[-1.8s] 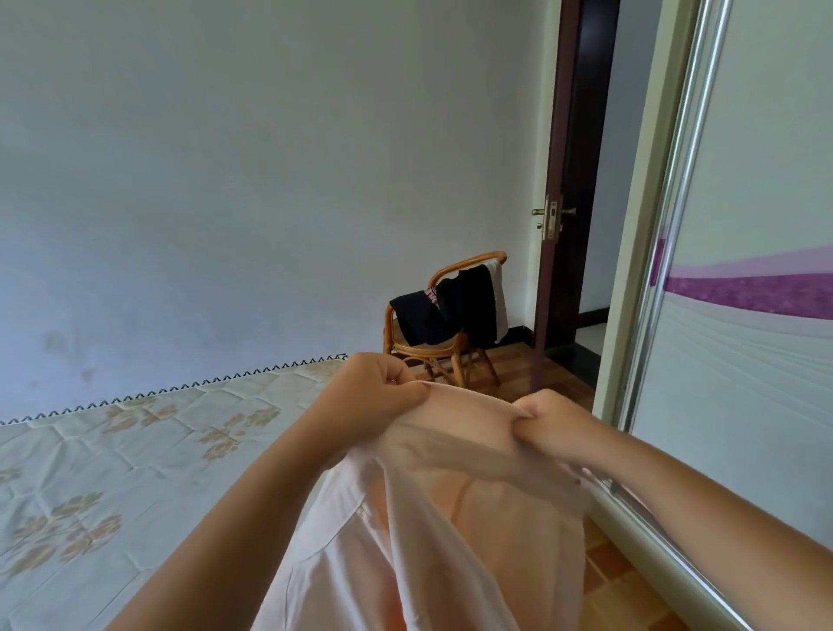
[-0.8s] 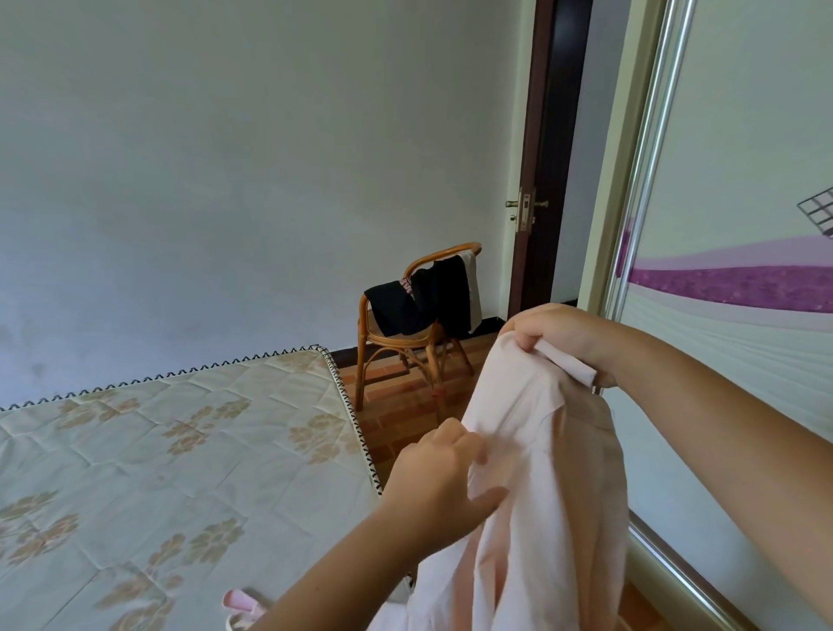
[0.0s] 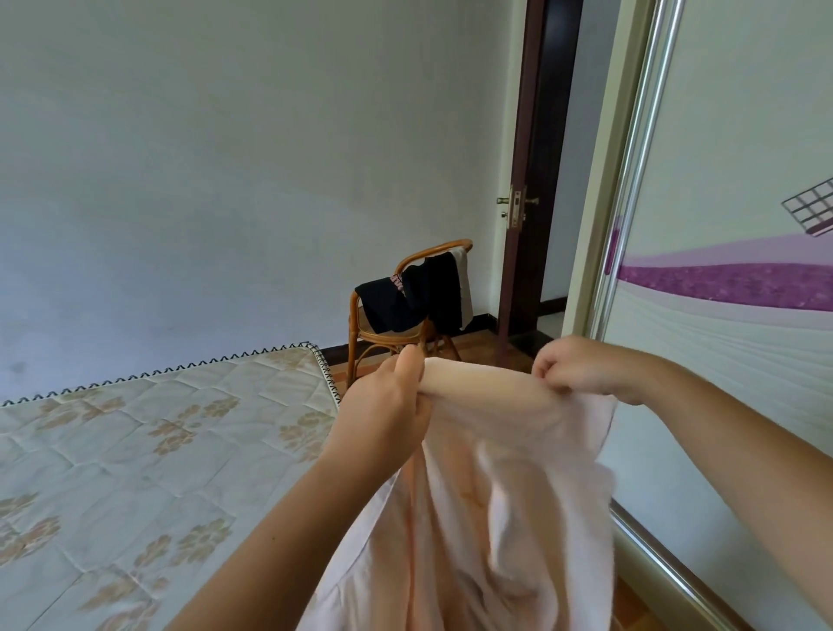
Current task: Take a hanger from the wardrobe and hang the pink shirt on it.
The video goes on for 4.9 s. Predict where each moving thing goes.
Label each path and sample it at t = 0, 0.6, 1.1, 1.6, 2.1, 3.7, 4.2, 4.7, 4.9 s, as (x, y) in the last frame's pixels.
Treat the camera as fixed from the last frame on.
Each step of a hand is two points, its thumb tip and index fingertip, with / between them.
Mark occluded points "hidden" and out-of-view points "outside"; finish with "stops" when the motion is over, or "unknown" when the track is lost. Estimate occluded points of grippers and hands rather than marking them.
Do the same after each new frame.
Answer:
pink shirt: (482, 507) (423, 526) (468, 458) (450, 439) (447, 262) (125, 339) outside outside outside
left hand: (417, 393)/(419, 383) (390, 387)/(403, 367) (458, 369)/(440, 354) (342, 290)/(343, 298) outside outside (59, 494)/(77, 526) outside outside
right hand: (554, 385)/(534, 393) (440, 400)/(439, 402) (509, 256)/(492, 268) (583, 295)/(577, 301) (609, 53)/(594, 68) (220, 27)/outside (173, 533)/(130, 561) outside outside

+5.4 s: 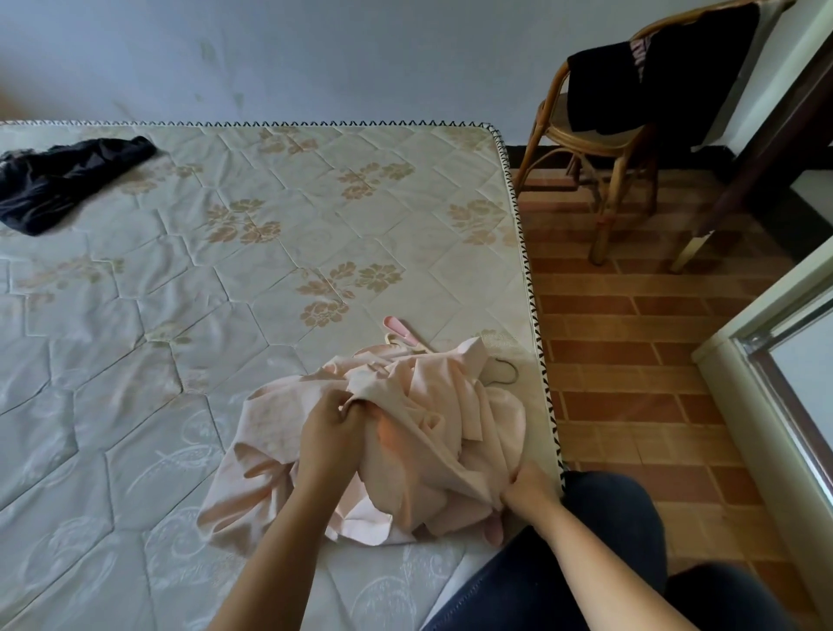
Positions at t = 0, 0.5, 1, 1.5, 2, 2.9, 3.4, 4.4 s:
pink shirt: (384, 449) (371, 448) (372, 449) (389, 435) (414, 416) (432, 397) (420, 402) (416, 413)
cream hanger with pink tips: (488, 381) (488, 381) (490, 386) (493, 438) (549, 220) (574, 302) (564, 339) (498, 346)
left hand: (353, 396)/(364, 396) (352, 405)/(360, 414) (353, 411)/(362, 419) (364, 390)/(373, 399) (408, 288)/(409, 284) (398, 261)/(394, 274) (390, 255)/(389, 259) (522, 294)/(489, 288)
right hand: (504, 491)/(505, 484) (510, 492)/(489, 481) (477, 490)/(484, 499) (493, 434)/(488, 429) (586, 298)/(582, 318) (570, 258)/(567, 295) (558, 301)/(564, 336) (499, 277)/(507, 288)

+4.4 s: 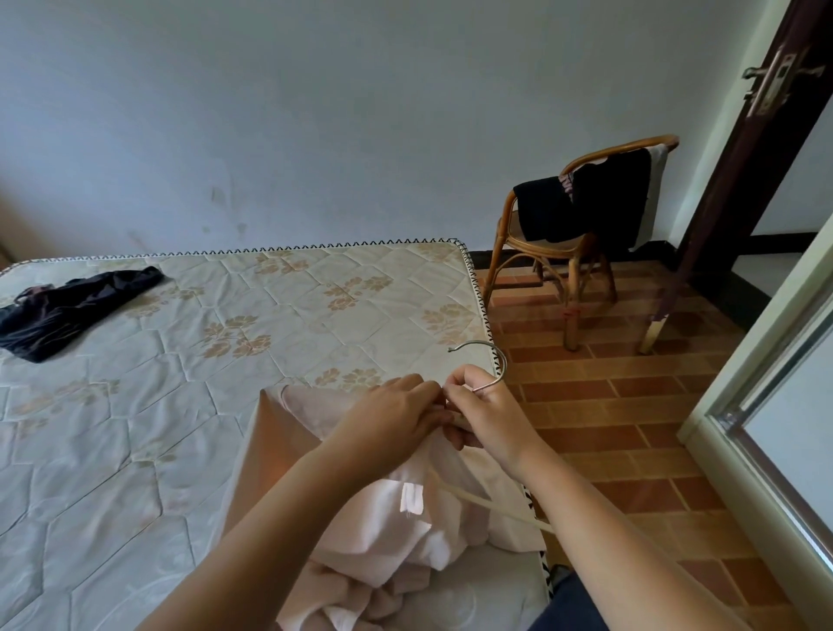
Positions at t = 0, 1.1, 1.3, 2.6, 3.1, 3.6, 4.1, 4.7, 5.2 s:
pink shirt: (377, 520) (322, 546) (336, 536) (371, 470) (365, 449) (471, 261) (683, 127) (768, 126) (805, 132)
cream hanger with pink tips: (449, 449) (388, 453) (368, 429) (368, 354) (381, 293) outside outside outside outside
left hand: (460, 404)/(439, 397) (383, 430)/(357, 441) (365, 406)/(348, 417) (352, 337)/(351, 348) (377, 271)/(370, 297) outside outside outside outside
right hand: (444, 388)/(448, 399) (422, 489)/(400, 476) (442, 434)/(453, 446) (542, 307)/(533, 316) (413, 340)/(421, 326) outside outside outside outside

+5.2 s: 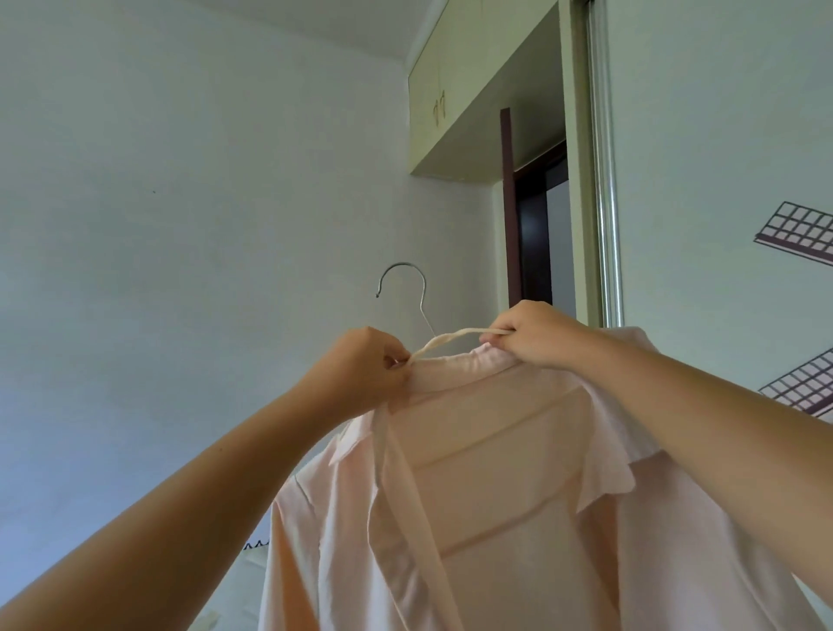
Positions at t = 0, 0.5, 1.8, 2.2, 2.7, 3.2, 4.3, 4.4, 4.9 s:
pink shirt: (495, 507) (489, 506) (504, 501) (516, 508) (533, 510) (558, 514) (512, 508) (510, 508) (521, 498)
cream hanger with pink tips: (440, 342) (449, 344) (474, 323) (475, 321) (494, 337) (494, 326) (465, 340) stops
left hand: (404, 359)/(414, 365) (454, 344)/(450, 365) (475, 318)/(464, 338) (489, 321)/(468, 339) (431, 389)/(418, 400) (482, 414)/(473, 424) (422, 349)/(407, 379) stops
right hand: (484, 337)/(486, 356) (541, 359)/(533, 354) (537, 319)/(542, 327) (472, 327)/(475, 317) (492, 337)/(511, 340) (485, 321)/(505, 328) (522, 348)/(546, 372) (497, 330)/(539, 355) (546, 297)/(574, 311)

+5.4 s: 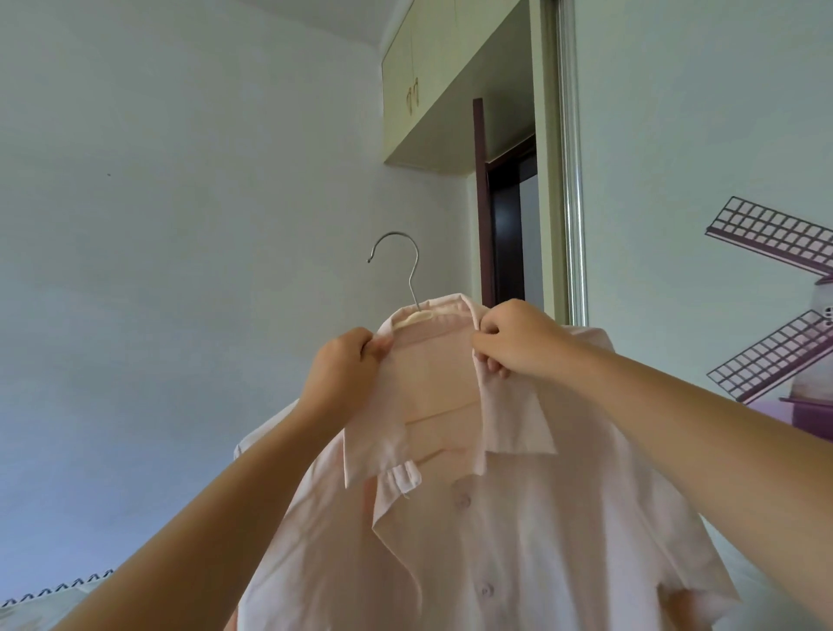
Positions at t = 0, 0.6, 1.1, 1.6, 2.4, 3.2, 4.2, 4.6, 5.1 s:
pink shirt: (469, 488) (482, 504) (492, 492) (496, 495) (471, 491) (465, 488) (482, 488) (545, 468) (604, 350)
cream hanger with pink tips: (420, 319) (452, 328) (456, 316) (454, 324) (472, 317) (452, 328) (457, 304) (523, 322) (571, 242)
left hand: (378, 330)/(370, 363) (415, 342)/(402, 355) (395, 390)/(402, 392) (406, 430)/(416, 426) (381, 405)/(368, 434) (376, 352)/(363, 384) (390, 330)/(363, 358) (459, 339)/(444, 366) (538, 267)/(526, 268)
right hand: (479, 337)/(486, 364) (433, 309)/(465, 328) (443, 287)/(468, 304) (451, 288)/(443, 314) (462, 281)/(459, 300) (438, 291)/(433, 311) (559, 327)/(566, 337) (606, 343)/(602, 358) (647, 250)/(637, 259)

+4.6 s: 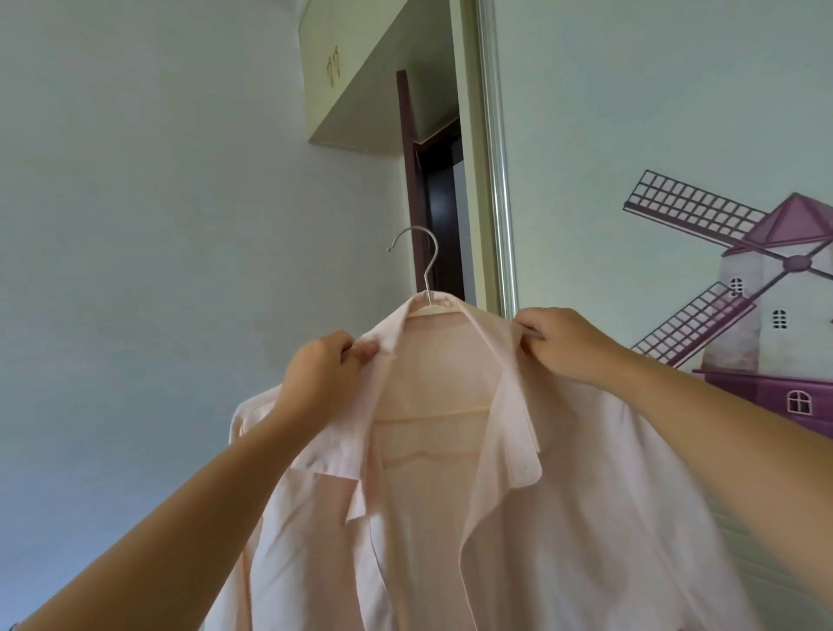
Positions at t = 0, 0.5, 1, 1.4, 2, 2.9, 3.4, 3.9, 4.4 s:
pink shirt: (462, 481) (526, 336) (612, 182) (743, 123) outside hidden hidden hidden hidden
cream hanger with pink tips: (433, 311) (488, 217) (577, 36) outside outside hidden hidden hidden outside
left hand: (361, 336)/(341, 370) (454, 246)/(440, 248) (535, 86)/(538, 78) (602, 61)/(591, 88) outside outside unknown
right hand: (526, 329)/(521, 347) (567, 225)/(557, 235) (677, 34)/(665, 55) outside outside unknown

